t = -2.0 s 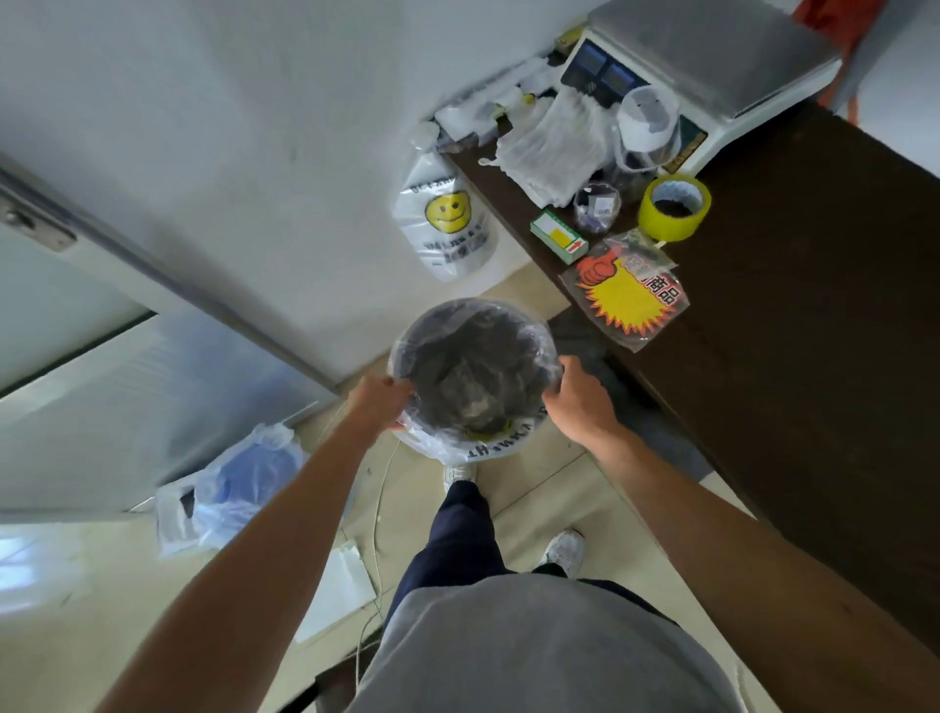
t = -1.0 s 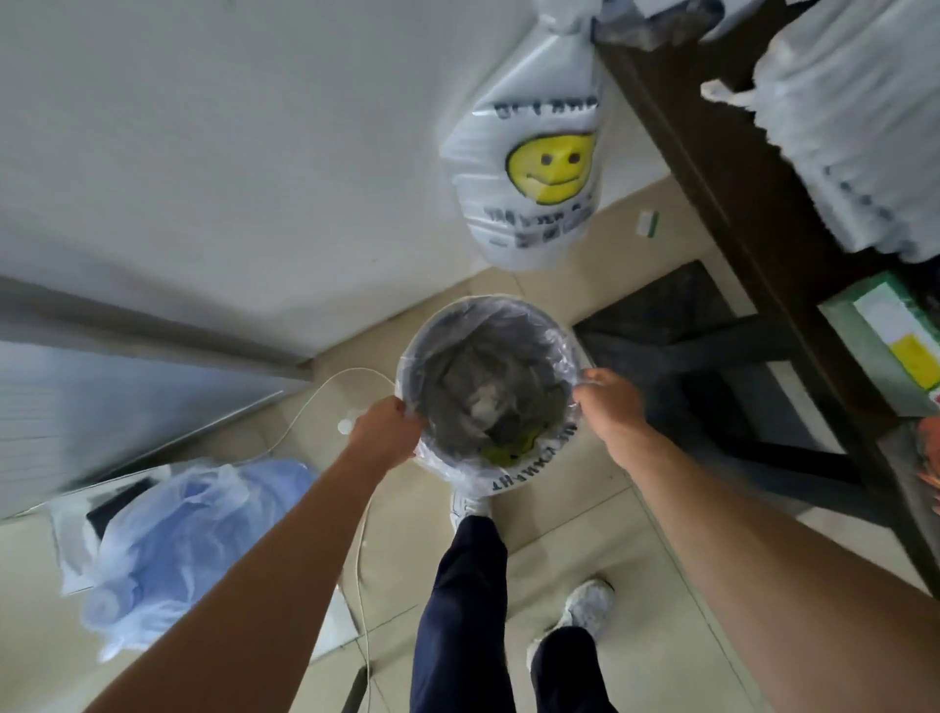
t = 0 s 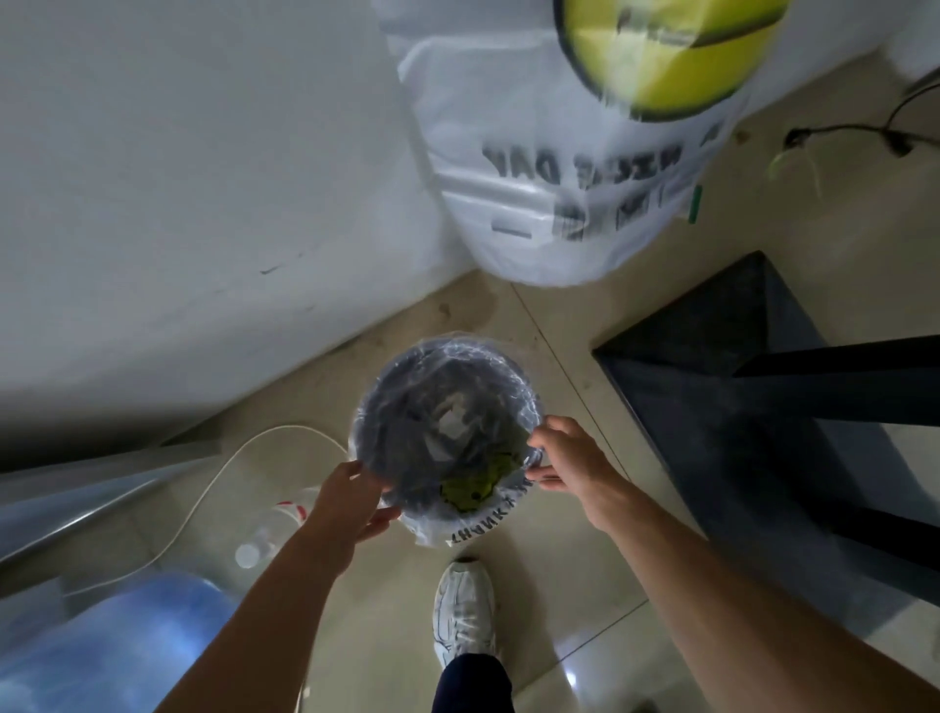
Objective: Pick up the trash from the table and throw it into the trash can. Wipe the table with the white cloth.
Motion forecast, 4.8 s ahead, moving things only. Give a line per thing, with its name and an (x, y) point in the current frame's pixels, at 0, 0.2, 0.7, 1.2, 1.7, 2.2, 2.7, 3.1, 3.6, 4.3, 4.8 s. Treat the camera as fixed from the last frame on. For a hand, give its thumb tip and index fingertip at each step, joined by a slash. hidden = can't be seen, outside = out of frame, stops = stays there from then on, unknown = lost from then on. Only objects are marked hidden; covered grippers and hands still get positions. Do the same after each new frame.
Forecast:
trash can with plastic liner: (446, 437) (441, 420) (479, 396) stops
left hand: (390, 480)/(379, 468) (386, 463)/(378, 451) (380, 487)/(373, 455) outside unknown
right hand: (531, 441)/(534, 426) (524, 419)/(527, 404) (518, 476)/(530, 439) unknown

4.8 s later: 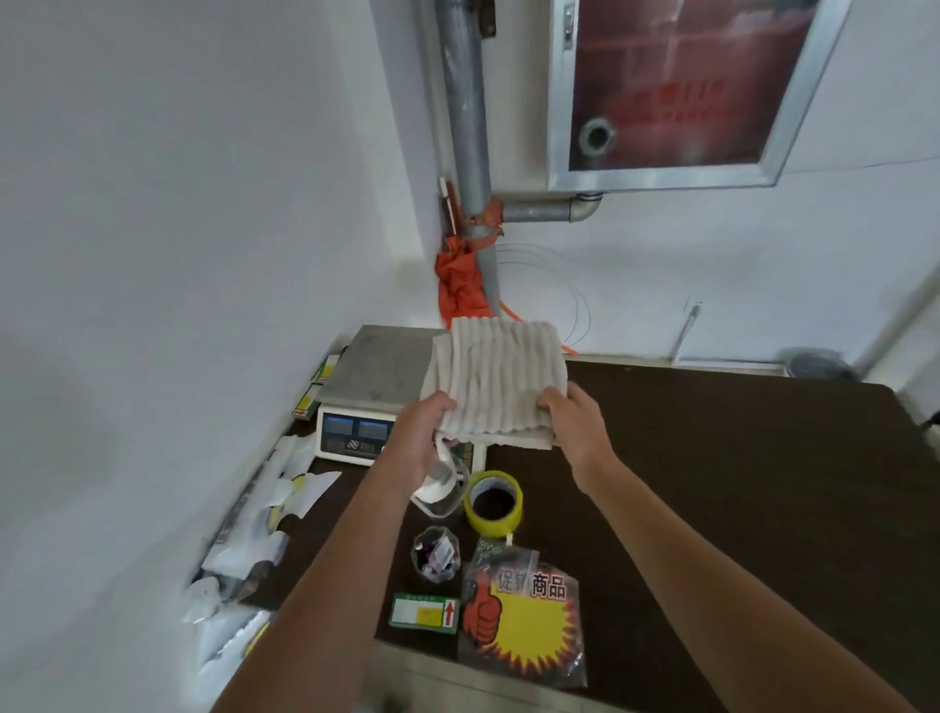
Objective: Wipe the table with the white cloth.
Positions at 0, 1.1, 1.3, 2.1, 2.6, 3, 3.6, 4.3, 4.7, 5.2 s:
white ribbed cloth: (496, 378) (639, 482) (625, 481) (582, 420) (618, 406) (677, 411) (796, 417) (910, 464) (838, 477) (697, 446)
left hand: (456, 408)/(460, 409) (677, 518)/(659, 469) (661, 529)/(639, 484) (608, 459)/(590, 421) (658, 450)/(627, 410) (725, 462)/(691, 413) (867, 477)/(816, 419) outside/(912, 470) (859, 550)/(839, 484) (718, 503)/(699, 458)
right hand: (543, 399)/(535, 395) (679, 498)/(667, 460) (651, 496)/(637, 467) (596, 425)/(591, 403) (636, 408)/(628, 391) (703, 411)/(691, 394) (823, 428)/(818, 403) (928, 484)/(929, 460) (853, 502)/(857, 475) (708, 474)/(711, 441)

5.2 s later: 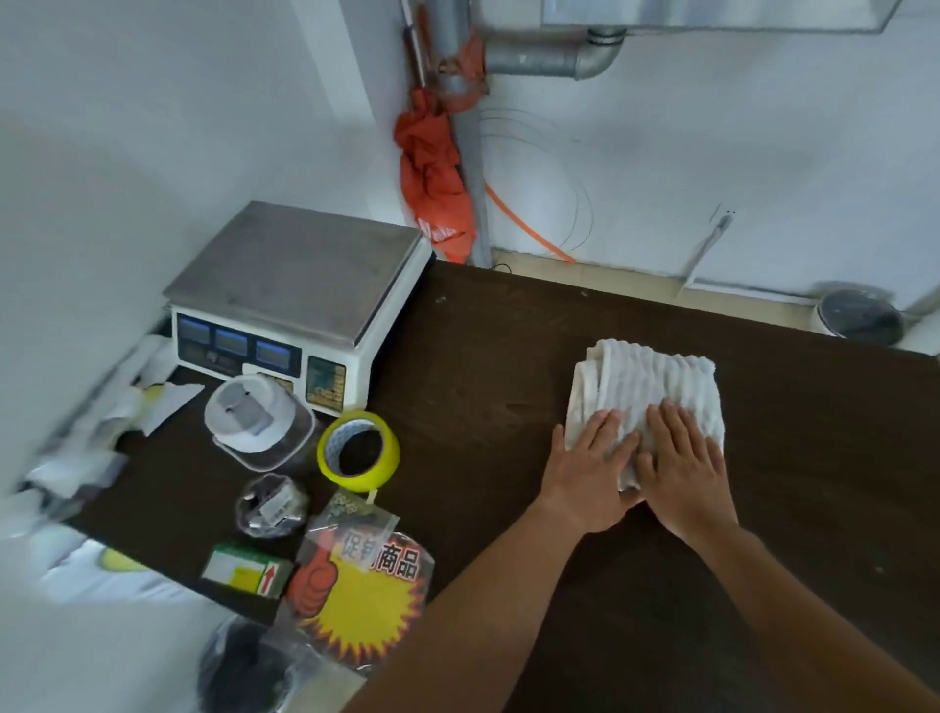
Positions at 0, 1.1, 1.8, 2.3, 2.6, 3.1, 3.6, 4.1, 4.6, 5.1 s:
white ribbed cloth: (645, 407) (477, 405) (635, 483) (887, 567) outside (843, 615) (577, 550) (497, 556) (605, 589) (873, 704)
left hand: (640, 490)/(635, 428) (480, 480)/(469, 419) (638, 587)/(621, 495) (867, 681)/(863, 577) outside/(939, 649) outside/(818, 633) (568, 656)/(560, 568) (497, 665)/(483, 579) (612, 710)/(594, 610) outside
right hand: (638, 451)/(658, 407) (479, 435)/(489, 393) (633, 523)/(646, 471) (885, 619)/(906, 564) outside (837, 676)/(859, 615) (574, 602)/(594, 538) (494, 608)/(517, 543) (607, 647)/(624, 574) outside/(893, 694)

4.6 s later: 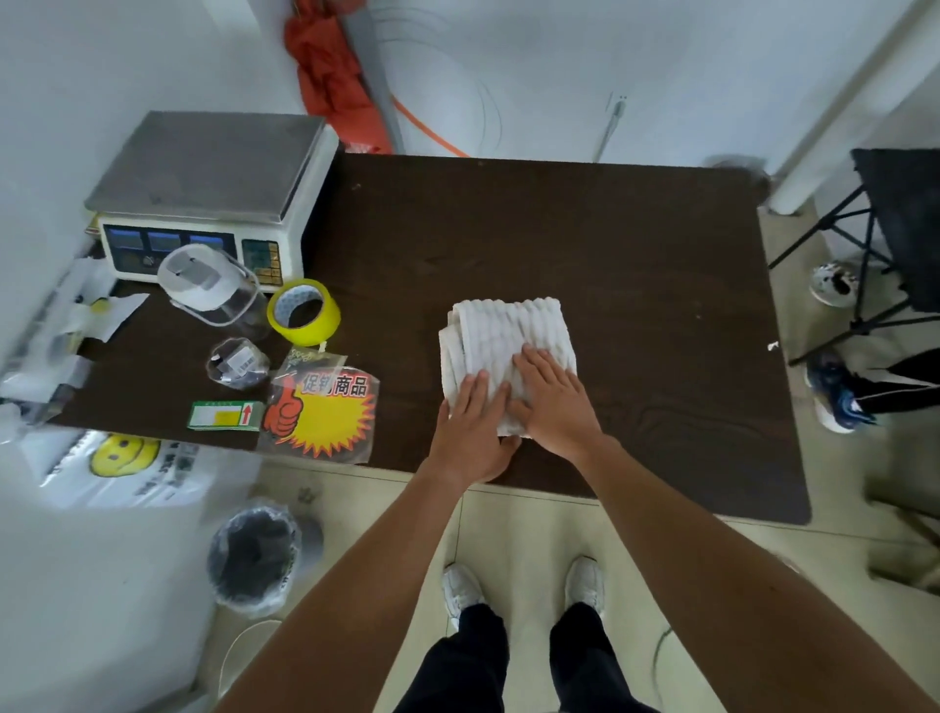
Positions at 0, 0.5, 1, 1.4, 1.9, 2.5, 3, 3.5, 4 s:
white ribbed cloth: (507, 360) (670, 383) (752, 413) (719, 437) (564, 432) (438, 419) (449, 393) (447, 350) (432, 308)
left hand: (519, 432)/(501, 378) (683, 466)/(670, 401) (755, 512)/(751, 434) (713, 538)/(717, 465) (557, 520)/(556, 459) (434, 505)/(428, 451) (438, 500)/(435, 442) (453, 446)/(442, 399) (451, 377)/(433, 326)
right hand: (511, 395)/(521, 351) (679, 423)/(694, 379) (774, 463)/(778, 417) (726, 489)/(740, 450) (570, 482)/(581, 438) (437, 458)/(447, 416) (443, 437)/(459, 400) (448, 383)/(455, 341) (439, 332)/(440, 293)

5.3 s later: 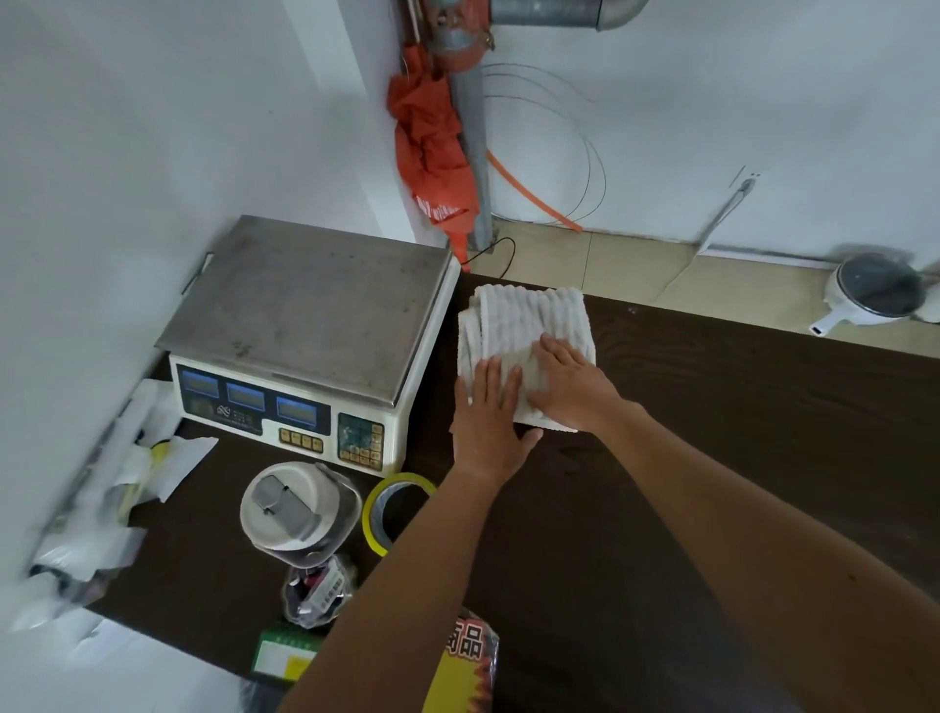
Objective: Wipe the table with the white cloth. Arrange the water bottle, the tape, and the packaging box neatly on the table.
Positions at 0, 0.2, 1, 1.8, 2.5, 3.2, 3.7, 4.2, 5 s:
white ribbed cloth: (526, 353) (535, 372) stops
clear water bottle with white lid: (298, 512) (298, 512) (298, 512) (303, 497) (301, 477) (599, 441) (796, 476) (834, 482) (843, 482)
left hand: (540, 424)/(514, 365) (538, 436)/(509, 377) (505, 523)/(468, 467) (312, 565)/(240, 503) (305, 534)/(231, 499) (650, 505)/(589, 443) (913, 565)/(858, 481) outside/(918, 481) (650, 560)/(584, 468)
right hand: (532, 390)/(540, 339) (537, 403)/(540, 361) (518, 494)/(522, 476) (296, 583)/(321, 496) (242, 557)/(281, 533) (622, 505)/(671, 433) (899, 547)/(939, 489) outside (674, 501)/(698, 454)

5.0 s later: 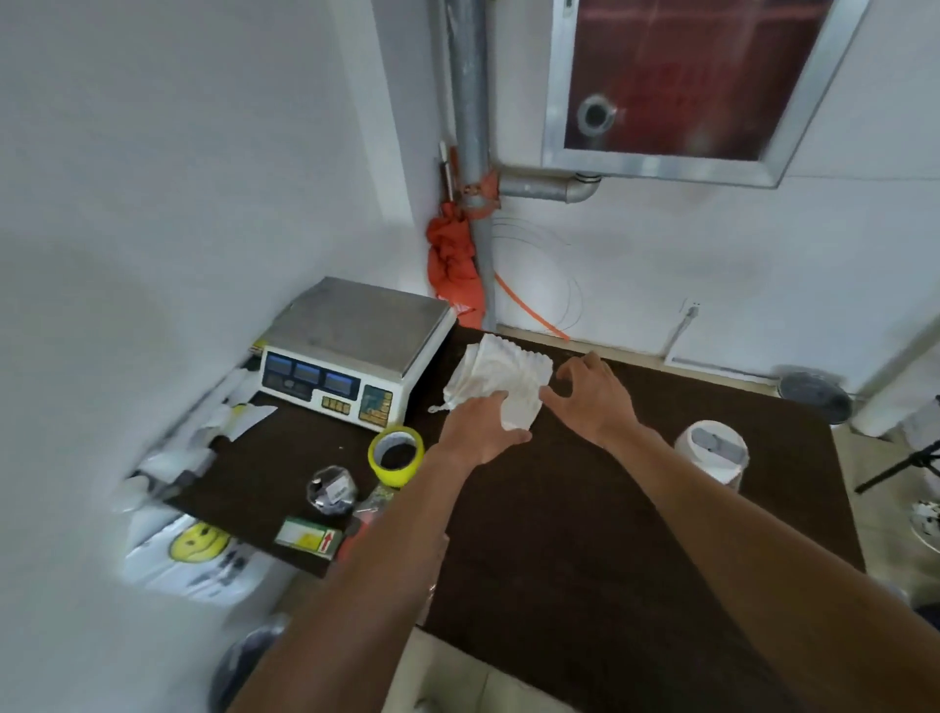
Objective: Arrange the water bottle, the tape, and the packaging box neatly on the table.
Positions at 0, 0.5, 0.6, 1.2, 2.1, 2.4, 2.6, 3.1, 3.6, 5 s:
small clear plastic box of clips: (332, 490) (332, 490) (332, 490) (328, 489) (399, 429) (483, 433) (537, 440) (579, 489) (573, 497) (573, 497)
left hand: (531, 431)/(503, 391) (355, 465)/(335, 446) (325, 469)/(309, 457) (333, 510)/(314, 498) (406, 451)/(382, 430) (501, 449)/(471, 433) (549, 465)/(524, 442) (586, 518)/(566, 491) (533, 474)/(505, 434) (376, 472)/(372, 466)
right hand: (539, 388)/(558, 375) (384, 455)/(397, 453) (364, 477)/(378, 476) (322, 500)/(337, 502) (401, 444)/(407, 449) (487, 431)/(493, 438) (545, 447)/(545, 456) (588, 502)/(586, 511) (549, 449)/(569, 435) (396, 464)/(417, 451)

